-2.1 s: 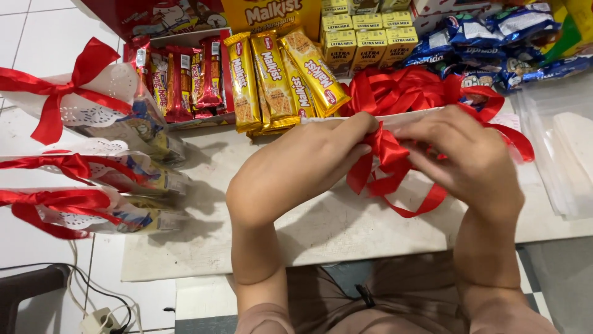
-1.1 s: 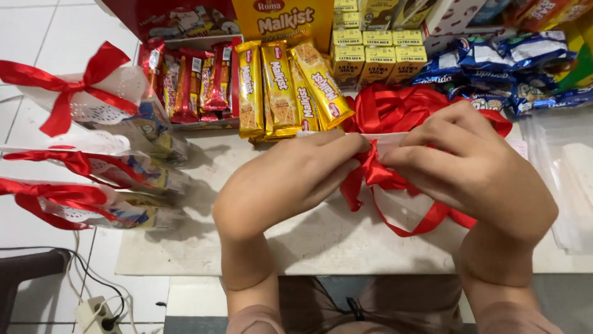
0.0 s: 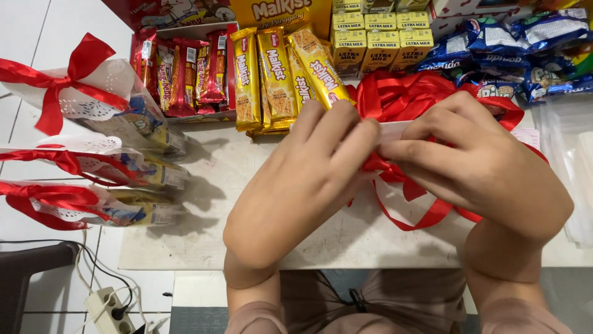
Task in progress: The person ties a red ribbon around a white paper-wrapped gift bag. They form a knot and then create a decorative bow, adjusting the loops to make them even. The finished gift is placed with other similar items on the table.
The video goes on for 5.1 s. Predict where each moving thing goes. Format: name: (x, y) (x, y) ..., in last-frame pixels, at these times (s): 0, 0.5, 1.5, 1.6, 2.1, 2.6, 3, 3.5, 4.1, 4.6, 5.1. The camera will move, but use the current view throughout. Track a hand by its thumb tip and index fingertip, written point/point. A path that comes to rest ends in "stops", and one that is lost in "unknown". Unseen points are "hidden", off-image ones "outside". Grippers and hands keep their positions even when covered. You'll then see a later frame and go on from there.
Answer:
red satin ribbon: (380, 164) (380, 153) (375, 153) (374, 152) (371, 151) (371, 150) (372, 152) (375, 154) (373, 157) (375, 151) (380, 155)
left hand: (375, 168)/(364, 145) (369, 180)/(380, 171) (366, 142)/(356, 138) (365, 141)/(353, 138) (365, 139)/(352, 139) (364, 136)/(351, 138) (370, 144)/(353, 138) (363, 136)/(348, 146) (354, 153)/(344, 146) (354, 154)/(353, 144) (354, 153)/(369, 141)
right hand: (404, 161)/(387, 151) (400, 157)/(384, 136) (386, 141)/(384, 143) (389, 139)/(383, 139) (382, 137)/(375, 145) (381, 141)/(377, 140) (382, 136)/(378, 141) (387, 138)/(384, 142) (394, 166)/(402, 154) (393, 167)/(398, 145) (393, 165)/(404, 165)

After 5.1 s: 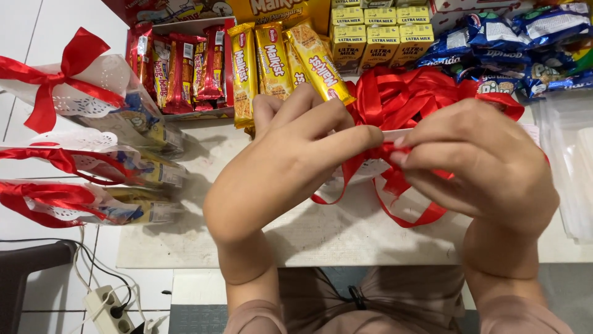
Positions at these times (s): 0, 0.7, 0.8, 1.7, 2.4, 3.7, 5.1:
red satin ribbon: (382, 151) (378, 145) (374, 139) (372, 147) (363, 138) (362, 139) (390, 146)
left hand: (355, 150)/(370, 138) (346, 148)/(362, 130) (351, 150)/(365, 118) (336, 141)/(333, 143) (326, 147)/(329, 118) (329, 142)/(351, 126) (370, 140)/(365, 134)
right hand: (394, 162)/(406, 161) (413, 153)/(424, 117) (411, 151)/(431, 105) (411, 143)/(410, 115) (419, 151)/(409, 106) (427, 151)/(416, 107) (415, 163)/(423, 86)

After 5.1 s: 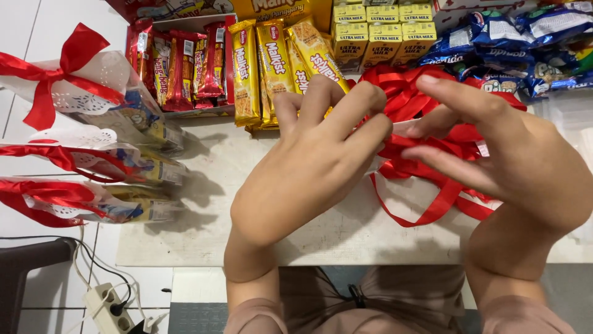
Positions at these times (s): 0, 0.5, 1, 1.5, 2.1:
red satin ribbon: (393, 145) (390, 145) (392, 145) (364, 142) (362, 138)
gift bag with white paper doily: (378, 161) (375, 161) (378, 162) (365, 161) (362, 161)
left hand: (373, 138)/(368, 132) (366, 140)/(363, 134) (372, 144)/(364, 138) (333, 154)/(302, 132) (320, 160)/(303, 161)
right hand: (418, 162)/(427, 83) (425, 158)/(460, 87) (423, 155)/(448, 85) (424, 145)/(437, 81) (430, 144)/(435, 81)

